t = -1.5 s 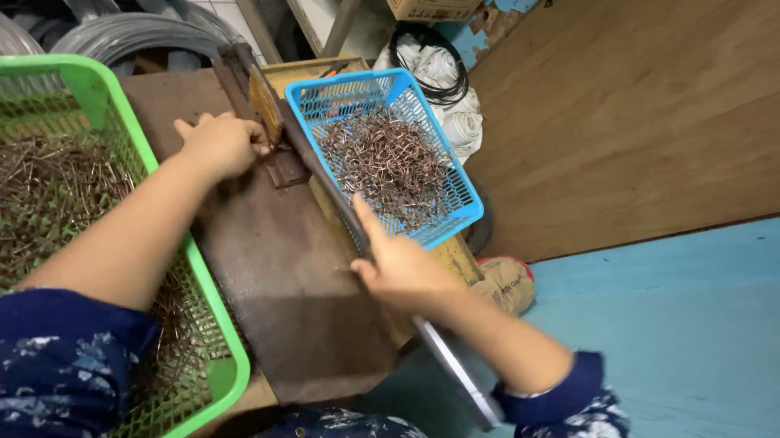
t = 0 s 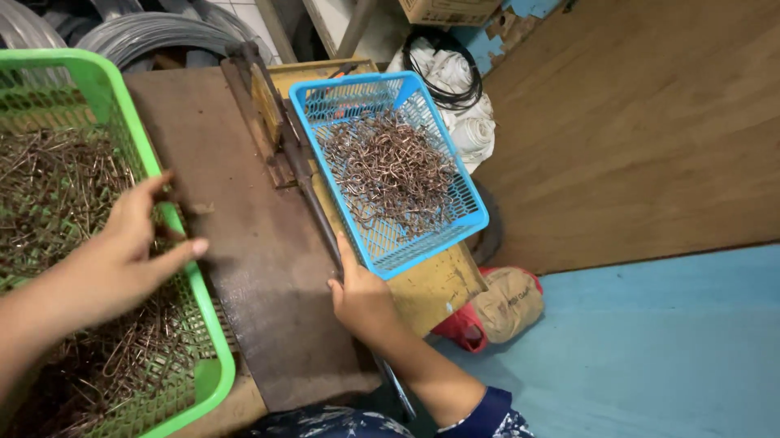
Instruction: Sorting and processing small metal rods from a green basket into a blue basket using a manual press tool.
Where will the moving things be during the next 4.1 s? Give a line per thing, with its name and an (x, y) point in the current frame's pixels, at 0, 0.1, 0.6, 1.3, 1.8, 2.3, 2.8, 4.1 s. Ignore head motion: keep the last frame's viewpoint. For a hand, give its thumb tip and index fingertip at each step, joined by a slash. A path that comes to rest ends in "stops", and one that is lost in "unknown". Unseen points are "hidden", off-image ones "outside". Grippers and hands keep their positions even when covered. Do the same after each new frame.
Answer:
metal press lever: (335, 249) (336, 254) (343, 239) (350, 235) (349, 237) (351, 226) (357, 222) (345, 232)
left hand: (204, 247)/(170, 177) (190, 281)/(160, 214) (167, 310)/(107, 222) (102, 251)/(117, 247) (122, 241)/(131, 238) (103, 222)/(118, 212) (136, 240)/(91, 209) (54, 257)/(90, 245)
right hand: (331, 287)/(343, 236) (331, 287)/(344, 236) (340, 275)/(348, 227) (346, 270)/(351, 224) (344, 271)/(352, 226) (350, 264)/(358, 220) (352, 255)/(360, 211) (344, 269)/(352, 218)

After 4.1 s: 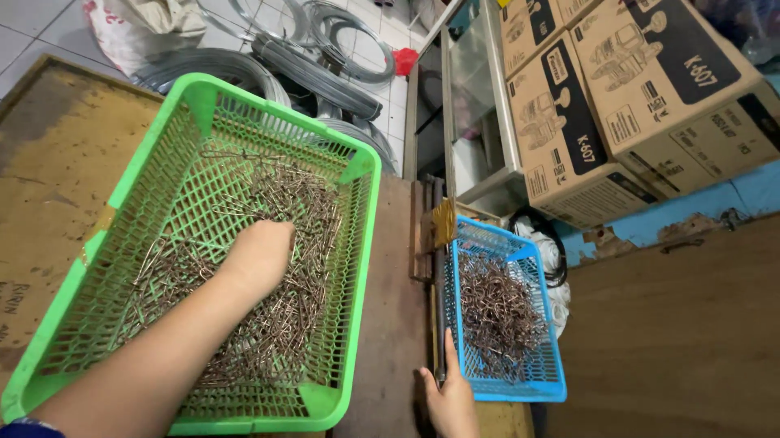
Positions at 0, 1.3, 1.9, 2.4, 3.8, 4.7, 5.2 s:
metal press lever: (440, 338) (443, 347) (479, 342) (478, 342) (470, 346) (460, 355) (460, 356)
U-shaped copper rod: hidden (373, 268) (406, 244) (395, 239) (426, 251) stops
left hand: (267, 249)/(286, 253) (349, 271)/(353, 266) (393, 244)/(389, 239) (386, 235)/(379, 232) (415, 249)/(410, 244) stops
right hand: (424, 370)/(450, 329) (426, 379)/(451, 333) (469, 391)/(483, 334) (469, 393)/(482, 337) (461, 389)/(473, 338) (448, 389)/(462, 340) (451, 386)/(464, 340)

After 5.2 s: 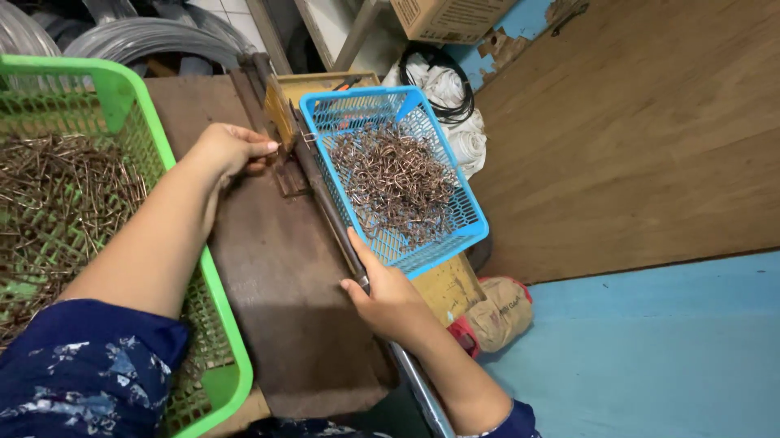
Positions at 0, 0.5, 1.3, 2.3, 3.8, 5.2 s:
metal press lever: (347, 249) (346, 252) (348, 261) (351, 259) (376, 202) (348, 241)
U-shaped copper rod: (294, 141) (308, 137) hidden hidden (290, 211) hidden
left hand: (276, 147)/(270, 145) (311, 147)/(301, 122) (399, 219)/(389, 189) (395, 223)/(390, 192) (280, 207)/(268, 199) (178, 261)/(129, 196)
right hand: (347, 285)/(348, 229) (342, 282)/(347, 243) (343, 290)/(353, 257) (351, 289)/(361, 259) (393, 256)/(379, 189) (349, 282)/(355, 230)

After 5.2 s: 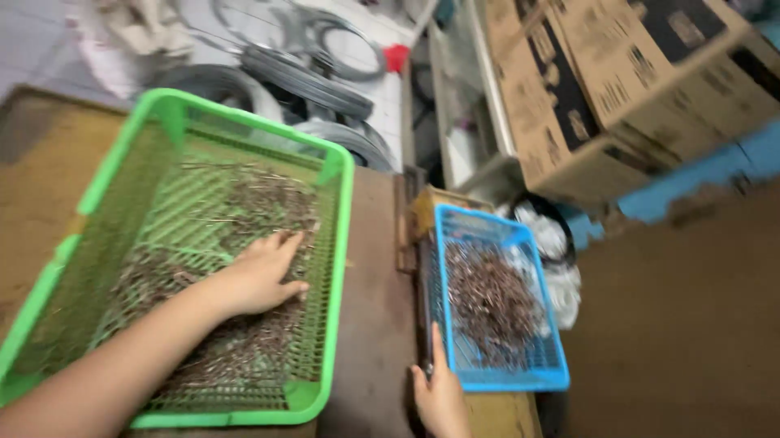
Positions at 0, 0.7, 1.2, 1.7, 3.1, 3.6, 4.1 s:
metal press lever: (428, 331) (430, 327) (429, 329) (428, 328) (436, 339) (460, 329) (456, 326)
U-shaped copper rod: hidden hidden hidden hidden (391, 250) (400, 236) (400, 236)
left hand: (307, 288)/(301, 230) (267, 280)/(284, 264) (268, 264)/(281, 260) (273, 270)/(305, 241) (363, 248)/(358, 250) (373, 231)/(370, 233) (381, 236)/(378, 235)
right hand: (416, 370)/(438, 325) (421, 365)/(439, 321) (419, 365)/(437, 320) (417, 365)/(437, 321) (424, 379)/(445, 327) (447, 378)/(462, 318) (445, 380)/(459, 321)

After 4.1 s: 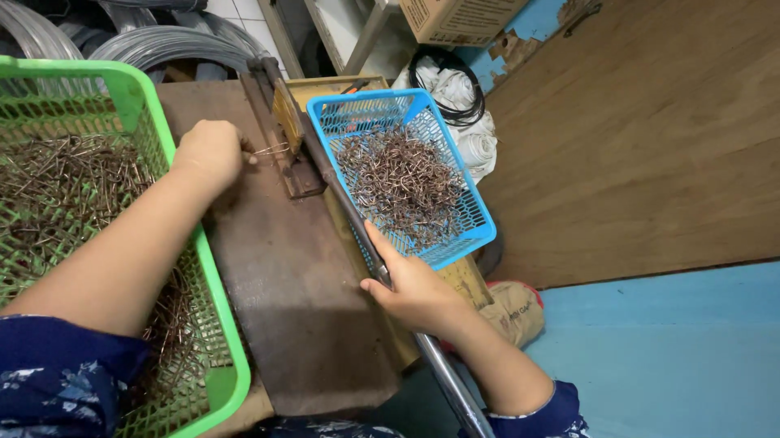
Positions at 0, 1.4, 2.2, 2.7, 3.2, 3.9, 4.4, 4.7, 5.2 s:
metal press lever: (362, 231) (350, 251) (359, 256) (355, 259) (350, 259) (352, 261) (352, 257) (348, 259) (357, 250)
U-shaped copper rod: (269, 150) (304, 149) (304, 149) hidden hidden hidden hidden hidden (284, 161)
left hand: (249, 157)/(247, 157) (278, 161)/(265, 137) (403, 237)/(402, 203) (401, 235)/(397, 208) (398, 235)/(396, 209) (398, 236)/(396, 210) (336, 194)/(336, 179) (274, 159)/(270, 153) (271, 159)/(272, 159)
right hand: (366, 290)/(365, 223) (352, 295)/(354, 239) (349, 303)/(362, 256) (354, 288)/(366, 265) (357, 282)/(366, 269) (355, 286)/(368, 266) (351, 285)/(363, 247) (347, 288)/(360, 245) (354, 296)/(365, 233)

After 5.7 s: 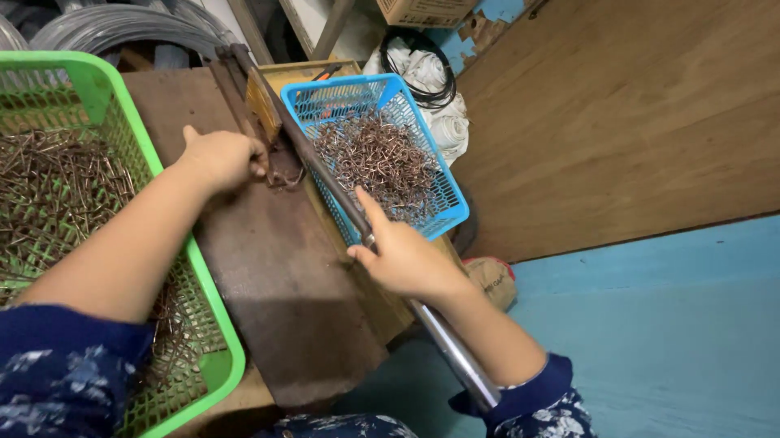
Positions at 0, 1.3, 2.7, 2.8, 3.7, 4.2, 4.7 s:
metal press lever: (350, 207) (334, 241) (342, 231) stops
left hand: (264, 169)/(262, 173) (228, 275)/(229, 249) (144, 239)/(60, 210) (140, 237)/(56, 208) (119, 297)/(80, 260) (70, 245)/(65, 247) (137, 285)/(140, 273)
right hand: (353, 256)/(358, 192) (332, 269)/(342, 228) (341, 260)/(349, 222) (341, 260)/(350, 222) (343, 258)/(346, 227) stops

